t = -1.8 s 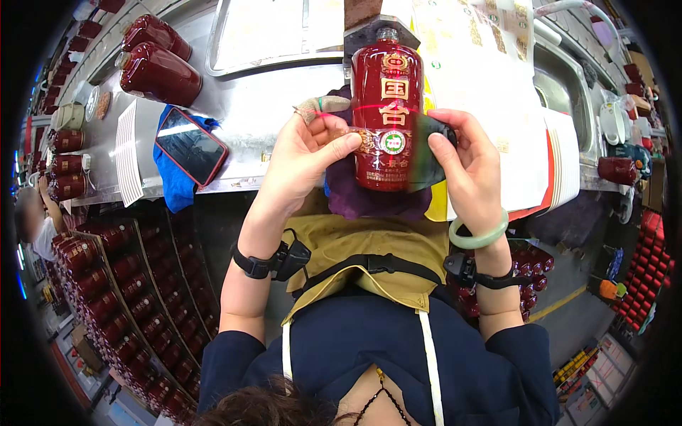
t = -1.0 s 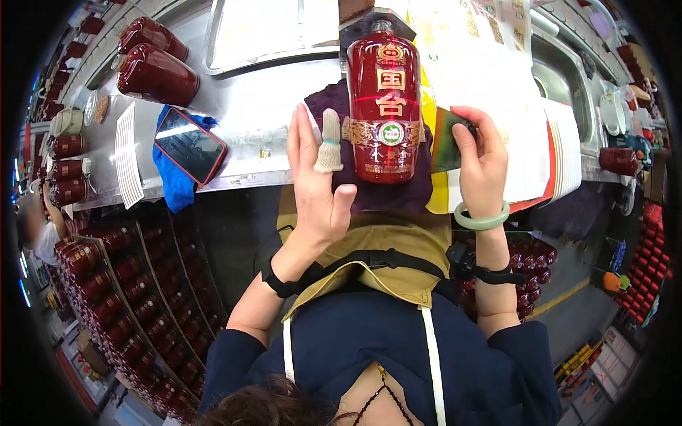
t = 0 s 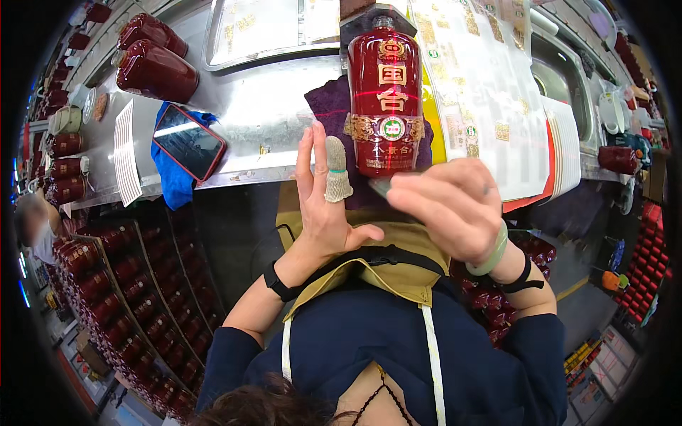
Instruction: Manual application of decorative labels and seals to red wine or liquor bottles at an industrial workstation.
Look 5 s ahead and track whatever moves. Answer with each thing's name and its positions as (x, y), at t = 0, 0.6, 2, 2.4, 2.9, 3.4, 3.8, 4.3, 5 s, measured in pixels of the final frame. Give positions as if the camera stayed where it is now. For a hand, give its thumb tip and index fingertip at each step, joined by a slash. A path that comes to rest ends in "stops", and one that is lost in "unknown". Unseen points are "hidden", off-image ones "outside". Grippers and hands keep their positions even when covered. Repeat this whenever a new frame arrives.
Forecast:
dark green scraper card: (384, 185) (466, 163) (439, 136) (436, 167) (418, 137) (446, 132) (446, 137) (443, 138) (436, 168)
ornate gold band decal: (385, 128) (385, 128) (397, 128) (393, 126) (404, 124) (404, 124) (404, 124) (403, 125) (393, 129)
left hand: (391, 238)/(338, 139) (377, 194)/(346, 113) (380, 167)/(363, 119) (401, 189)/(398, 131) (382, 171)/(350, 103) (371, 162)/(355, 95) (381, 171)/(345, 92) (401, 142)/(364, 87) (361, 138)/(344, 83)
right hand: (411, 214)/(399, 191) (414, 174)/(453, 120) (398, 131)/(411, 96) (438, 116)/(417, 99) (423, 128)/(427, 108) (448, 122)/(452, 109) (454, 126)/(455, 112) (453, 128)/(452, 112) (395, 172)/(432, 149)

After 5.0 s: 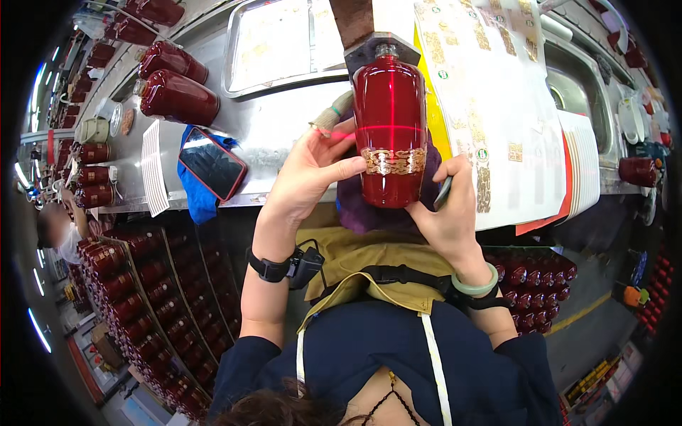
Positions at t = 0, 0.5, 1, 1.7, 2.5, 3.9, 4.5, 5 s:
dark green scraper card: (443, 193) (439, 200) (445, 164) (445, 162) (441, 168) (386, 136) (412, 135) (431, 132)
left hand: (368, 166)/(353, 111) (375, 165)/(350, 123) (369, 167)/(348, 115) (396, 156)/(349, 108) (392, 196)/(350, 126) (402, 194)/(332, 128) (393, 187)/(344, 120) (389, 187)/(364, 137)
right hand: (405, 196)/(438, 175) (401, 199)/(434, 186) (411, 155)/(430, 160) (406, 157)/(427, 159) (442, 162)/(448, 140) (410, 149)/(391, 135) (429, 152)/(415, 141) (444, 144)/(441, 132)

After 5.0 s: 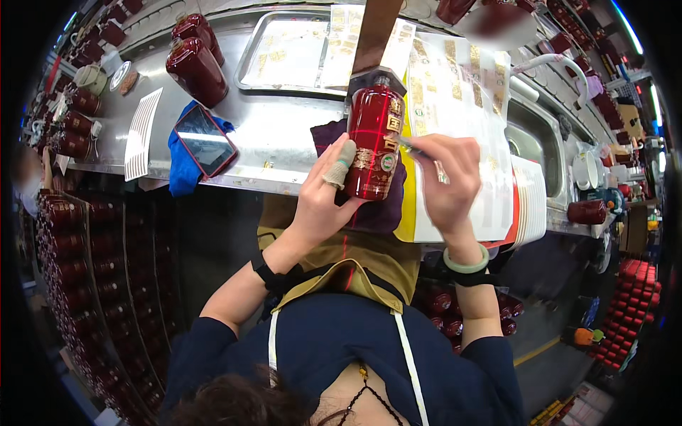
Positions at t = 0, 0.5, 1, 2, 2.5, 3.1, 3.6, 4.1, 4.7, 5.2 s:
dark green scraper card: (406, 145) (393, 167) (437, 140) (446, 148) (421, 149) (437, 157) (383, 161) (369, 194) (437, 144) (378, 165)
left hand: (359, 193)/(352, 142) (362, 201)/(359, 145) (366, 192)/(386, 166) (352, 199)/(361, 183) (370, 200)/(382, 187) (381, 190)/(343, 126) (354, 194)/(342, 139) (355, 194)/(364, 145) (363, 190)/(392, 159) (360, 193)/(345, 138)
right hand: (414, 157)/(415, 144) (411, 165)/(407, 156) (441, 141)/(448, 130) (438, 153)/(446, 141) (417, 158)/(423, 144) (433, 161)/(444, 150) (392, 181)/(388, 172) (391, 198)/(387, 186) (432, 147)/(441, 134) (387, 196)/(379, 176)

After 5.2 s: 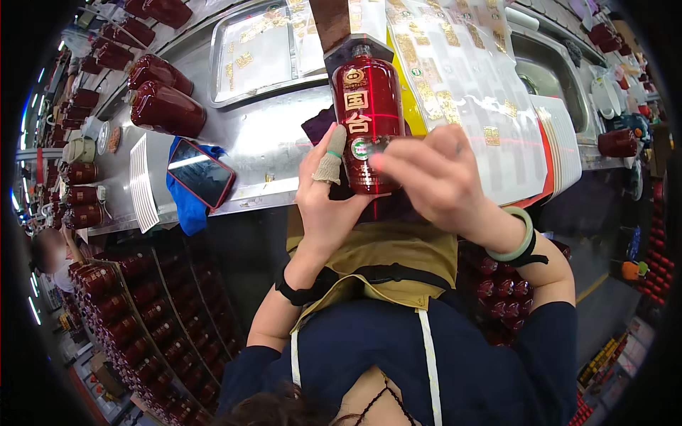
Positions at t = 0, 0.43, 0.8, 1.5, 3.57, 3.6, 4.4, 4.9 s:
dark green scraper card: (382, 152) (376, 181) (392, 152) (359, 220) (367, 175) (363, 196) (383, 161) (405, 90)
right hand: (402, 186)/(387, 166) (401, 184)/(387, 170) (409, 168)/(398, 153) (386, 215)/(373, 207) (398, 192)/(380, 187) (395, 202)/(376, 199) (408, 188)/(387, 175) (406, 99)/(408, 83)

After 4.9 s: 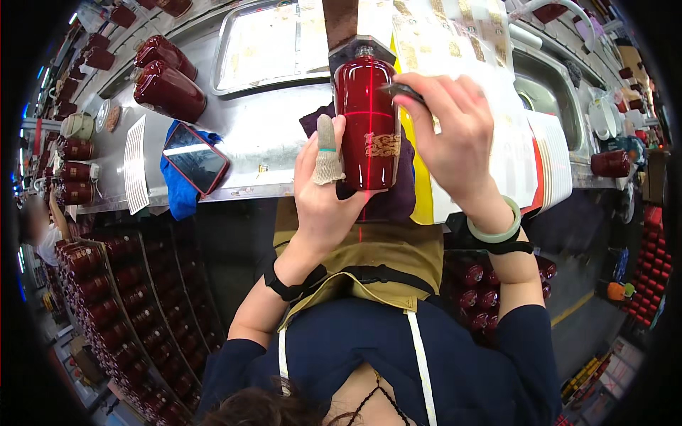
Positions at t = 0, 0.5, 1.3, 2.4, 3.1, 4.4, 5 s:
dark green scraper card: (403, 92) (508, 138) hidden hidden (428, 193) stops
left hand: (368, 185)/(342, 120) (351, 181)/(357, 133) (348, 183)/(355, 131) (371, 197)/(331, 134) (356, 183)/(330, 137) (358, 183)/(330, 138) (363, 184)/(330, 137)
right hand: (403, 101)/(406, 85) (486, 127)/(497, 136) (559, 139)/(558, 146) (389, 185)/(395, 187) stops

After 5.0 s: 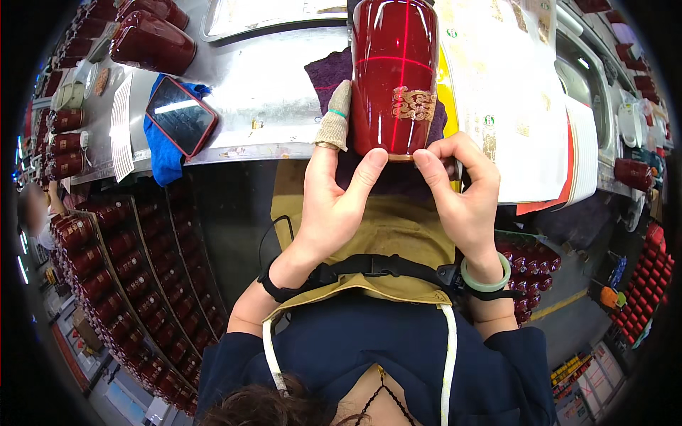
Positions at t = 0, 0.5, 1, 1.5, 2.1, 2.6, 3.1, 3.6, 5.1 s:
dark green scraper card: (458, 170) (458, 171) (458, 170) (465, 170) (480, 169) (476, 169) (479, 169) (474, 169) (487, 192)
thin gold strip: (400, 158) (392, 157) (398, 155) (402, 157) (406, 156) (418, 158) (410, 156) (400, 156) (414, 174)
left hand: (383, 152)/(344, 89) (366, 158)/(325, 94) (377, 168)/(387, 153) (368, 153)/(364, 148) (360, 157)/(366, 145) (383, 155)/(389, 144) (367, 153)/(368, 144) (367, 149)/(361, 145) (372, 155)/(361, 137)
right hand: (415, 155)/(428, 161) (414, 152)/(433, 161) (416, 153)/(432, 160) (423, 156)/(435, 159) (436, 157)/(448, 159) (437, 158)/(447, 162) (436, 155)/(448, 159) (433, 159)/(446, 163) (455, 199)/(471, 199)

